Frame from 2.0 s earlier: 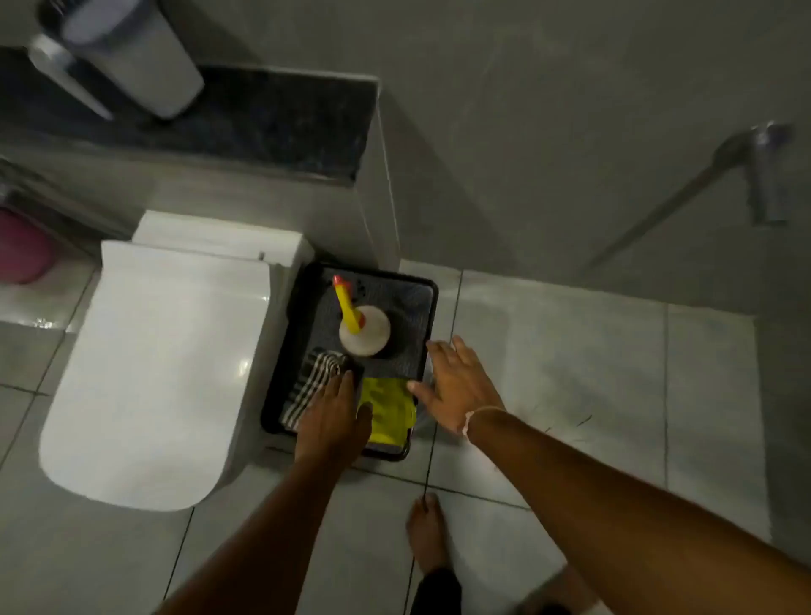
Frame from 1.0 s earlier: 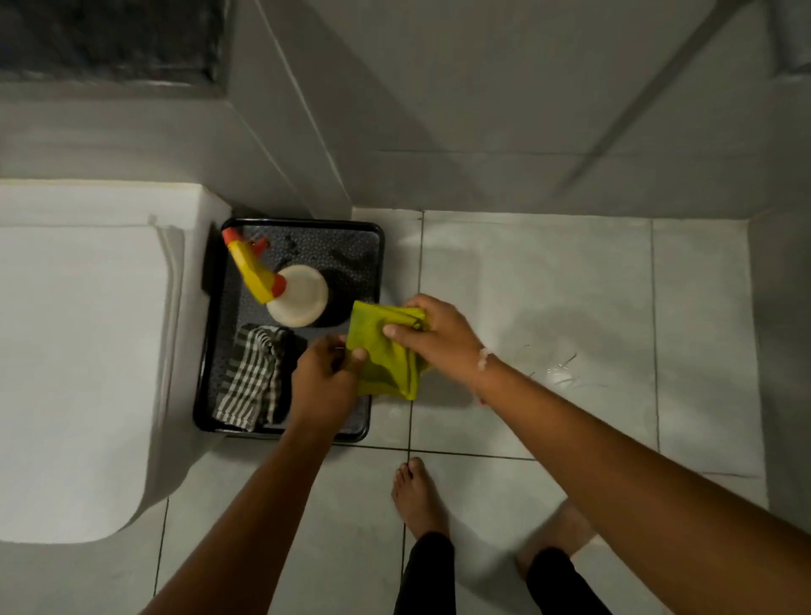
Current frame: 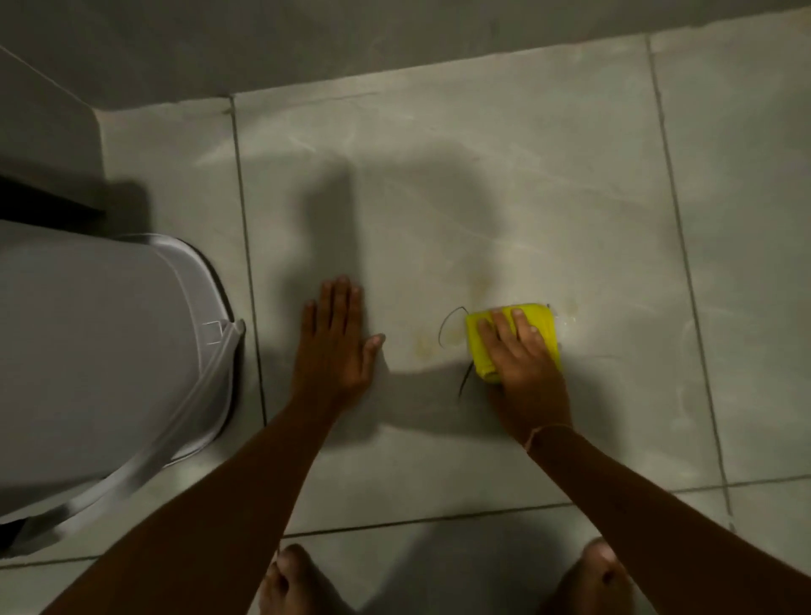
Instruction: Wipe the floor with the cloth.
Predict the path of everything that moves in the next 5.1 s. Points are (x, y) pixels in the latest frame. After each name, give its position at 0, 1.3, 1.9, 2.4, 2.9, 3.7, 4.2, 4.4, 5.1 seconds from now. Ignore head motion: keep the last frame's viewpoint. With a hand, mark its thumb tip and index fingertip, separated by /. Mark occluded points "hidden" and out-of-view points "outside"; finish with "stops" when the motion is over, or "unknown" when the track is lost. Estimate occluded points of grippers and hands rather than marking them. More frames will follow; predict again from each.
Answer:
yellow cloth: (512, 341) (540, 370) (445, 261) (494, 246) (564, 261) (568, 339) (578, 308) (575, 376) (552, 345)
right hand: (498, 364)/(491, 323) (512, 405)/(512, 344) (423, 290)/(413, 242) (490, 279)/(463, 241) (554, 295)/(543, 241) (556, 371)/(542, 323) (564, 332)/(557, 290) (563, 415)/(556, 355) (520, 381)/(532, 322)

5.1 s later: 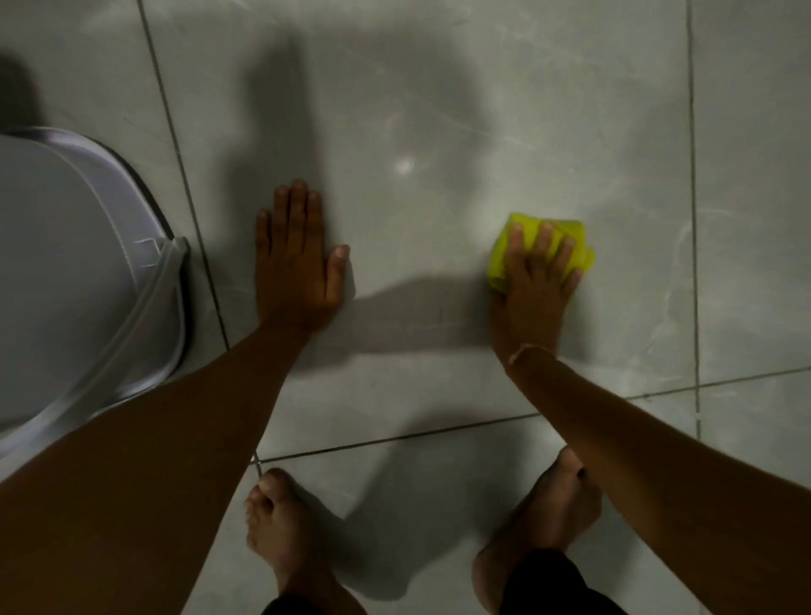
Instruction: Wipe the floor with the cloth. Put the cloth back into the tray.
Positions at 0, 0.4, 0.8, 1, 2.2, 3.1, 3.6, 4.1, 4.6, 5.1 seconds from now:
yellow cloth: (541, 254) (524, 271) (506, 258) (468, 340) (499, 113) (535, 186) (553, 282) (429, 360) hidden outside
left hand: (337, 245)/(306, 192) (338, 245)/(306, 192) (338, 244)/(307, 192) (336, 244)/(306, 192) (337, 244)/(307, 192) (337, 245)/(309, 195) (330, 257)/(310, 195) (354, 320)/(372, 317) unknown
right hand: (505, 295)/(521, 229) (497, 312)/(501, 248) (476, 300)/(476, 236) (481, 384)/(436, 335) (459, 159)/(470, 87) (496, 230)/(511, 162) (539, 323)/(528, 263) (465, 311)/(421, 294) unknown

